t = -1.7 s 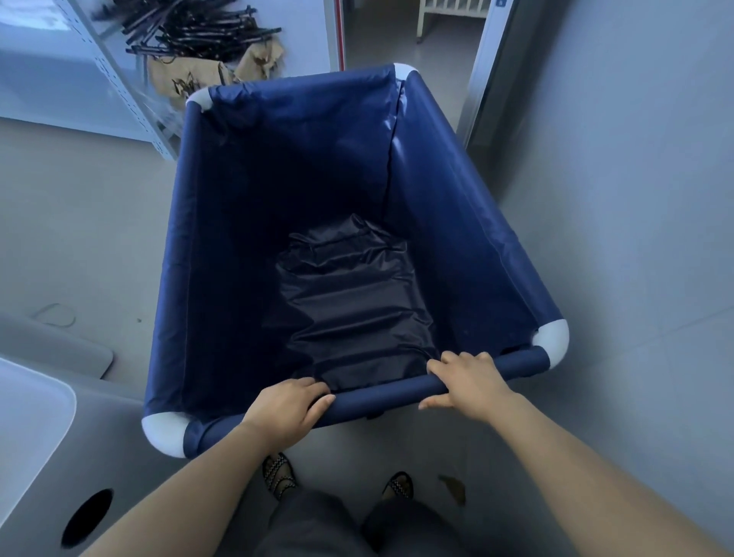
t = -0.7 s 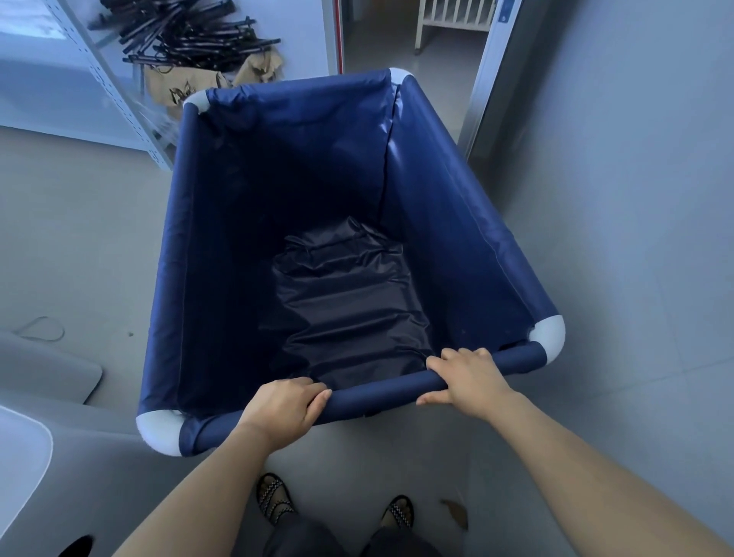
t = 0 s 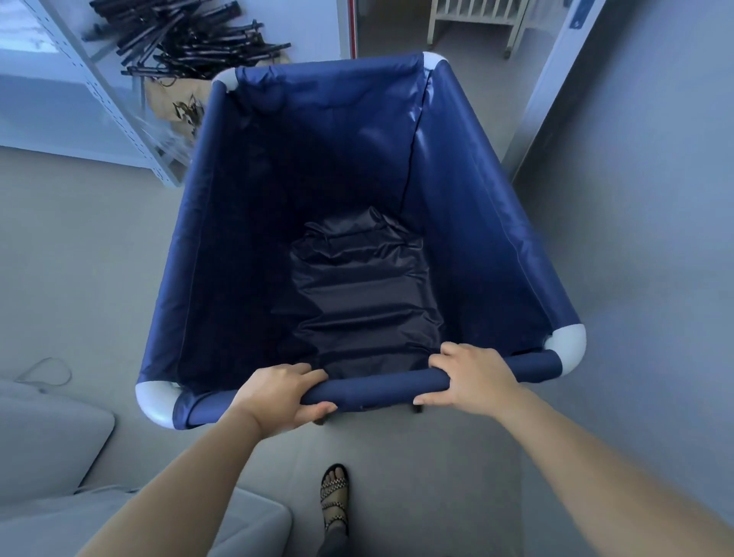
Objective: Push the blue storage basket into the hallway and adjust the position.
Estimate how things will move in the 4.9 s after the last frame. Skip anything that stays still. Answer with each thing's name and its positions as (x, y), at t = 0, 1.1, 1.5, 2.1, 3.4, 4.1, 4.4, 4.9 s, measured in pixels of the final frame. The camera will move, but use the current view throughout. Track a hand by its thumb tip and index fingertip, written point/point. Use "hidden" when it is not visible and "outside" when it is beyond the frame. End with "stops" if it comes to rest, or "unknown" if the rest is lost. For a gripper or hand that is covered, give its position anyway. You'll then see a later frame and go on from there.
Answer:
blue fabric storage basket cart: (350, 235) (355, 224) (382, 263) (383, 291) (374, 248) (399, 266) (405, 268) (418, 267)
left hand: (331, 400)/(328, 376) (353, 378)/(343, 354) (381, 474)/(372, 437) outside/(377, 517) (311, 438)/(314, 404) (352, 508)/(369, 458) (427, 512)/(439, 460) (404, 494)/(425, 453)
right hand: (415, 401)/(436, 373) (422, 371)/(457, 353) (463, 475)/(500, 446) outside/(519, 528) (410, 460)/(451, 437) (520, 506)/(551, 476) (504, 521)/(514, 456) (520, 493)/(528, 460)

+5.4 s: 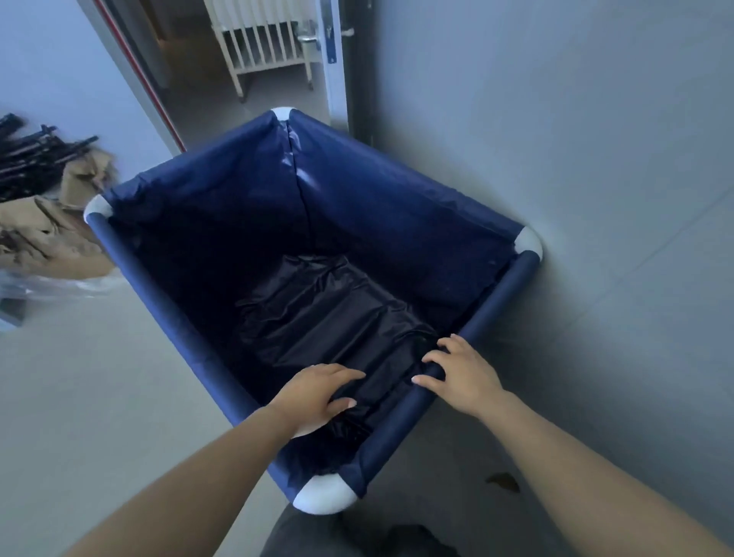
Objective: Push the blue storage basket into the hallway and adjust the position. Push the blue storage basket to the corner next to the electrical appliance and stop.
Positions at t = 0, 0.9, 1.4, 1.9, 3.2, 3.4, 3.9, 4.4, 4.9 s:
blue fabric storage basket cart: (304, 281) (304, 281) (304, 281) (296, 270) (311, 292) (312, 297) (333, 338) (354, 374) (354, 372)
left hand: (357, 397)/(364, 368) (332, 358)/(349, 342) (233, 367)/(255, 366) (200, 367)/(216, 375) (139, 318)/(161, 308) (139, 322)/(162, 314) (143, 372)/(167, 361) (133, 364)/(162, 356) (132, 352)/(155, 345)
right hand: (414, 376)/(422, 359) (388, 376)/(403, 369) (279, 396)/(301, 395) (230, 415)/(246, 428) (148, 380)/(185, 394) (146, 389)/(183, 404) (142, 461)/(183, 474) (135, 453)/(177, 456) (130, 437)/(173, 450)

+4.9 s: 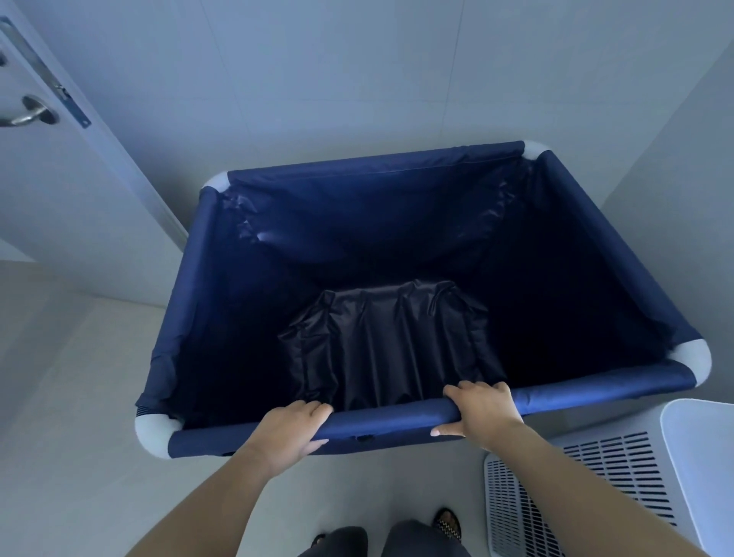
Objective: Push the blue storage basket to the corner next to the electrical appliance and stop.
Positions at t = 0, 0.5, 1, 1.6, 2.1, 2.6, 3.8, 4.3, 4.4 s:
blue fabric storage basket cart: (396, 299) (395, 299) (415, 291) (413, 295) (404, 298) (404, 298) (402, 312) stops
left hand: (330, 430)/(330, 408) (313, 438)/(297, 430) (318, 422)/(306, 390) (332, 446)/(312, 428) (274, 411)/(274, 385) (159, 357)/(175, 343) (166, 295)/(192, 288) (164, 271)/(188, 266) (162, 269)/(186, 264)
right hand: (430, 429)/(449, 399) (403, 402)/(430, 407) (419, 376)/(442, 408) (439, 387)/(454, 410) (386, 382)/(390, 388) (216, 364)/(234, 364) (144, 319)/(170, 335) (156, 320)/(182, 337) (159, 320)/(183, 336)

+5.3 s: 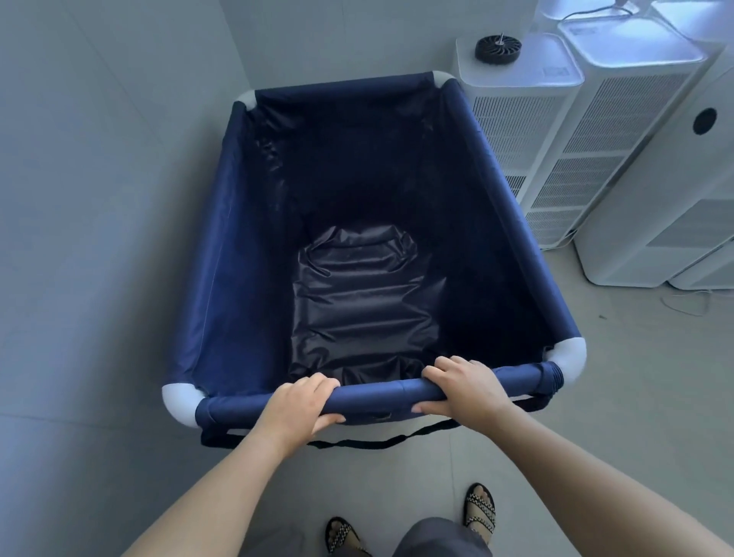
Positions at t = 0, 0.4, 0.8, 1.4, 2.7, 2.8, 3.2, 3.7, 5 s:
blue fabric storage basket cart: (361, 250) (358, 249) (348, 244) (325, 237) (336, 211) (336, 211) (333, 194) stops
left hand: (347, 409)/(338, 382) (350, 413)/(328, 386) (315, 397)/(294, 375) (274, 383)/(257, 362) (287, 307)/(278, 295) (288, 302)/(280, 291) (292, 274)/(283, 263) (293, 263)/(285, 255) (273, 280)/(276, 249)
right hand: (413, 405)/(429, 379) (406, 402)/(430, 382) (366, 392)/(394, 374) (322, 375)/(353, 360) (346, 300)/(374, 298) (346, 294)/(372, 291) (346, 268)/(367, 266) (347, 268)/(362, 260) (369, 272)/(374, 250)

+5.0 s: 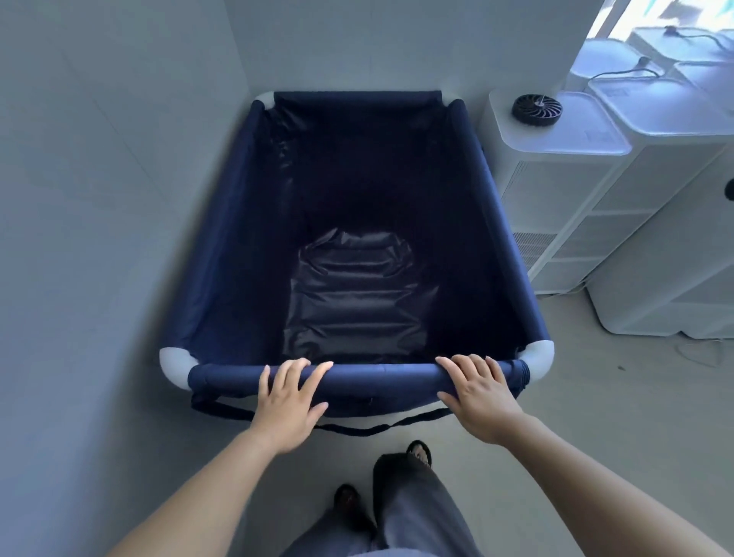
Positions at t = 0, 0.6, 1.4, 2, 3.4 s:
blue fabric storage basket cart: (358, 247) (352, 250) (357, 253) (369, 256) (374, 254)
left hand: (323, 399)/(324, 358) (314, 383)/(326, 360) (325, 397)/(322, 364) (328, 394)/(320, 364) (339, 373)/(333, 352)

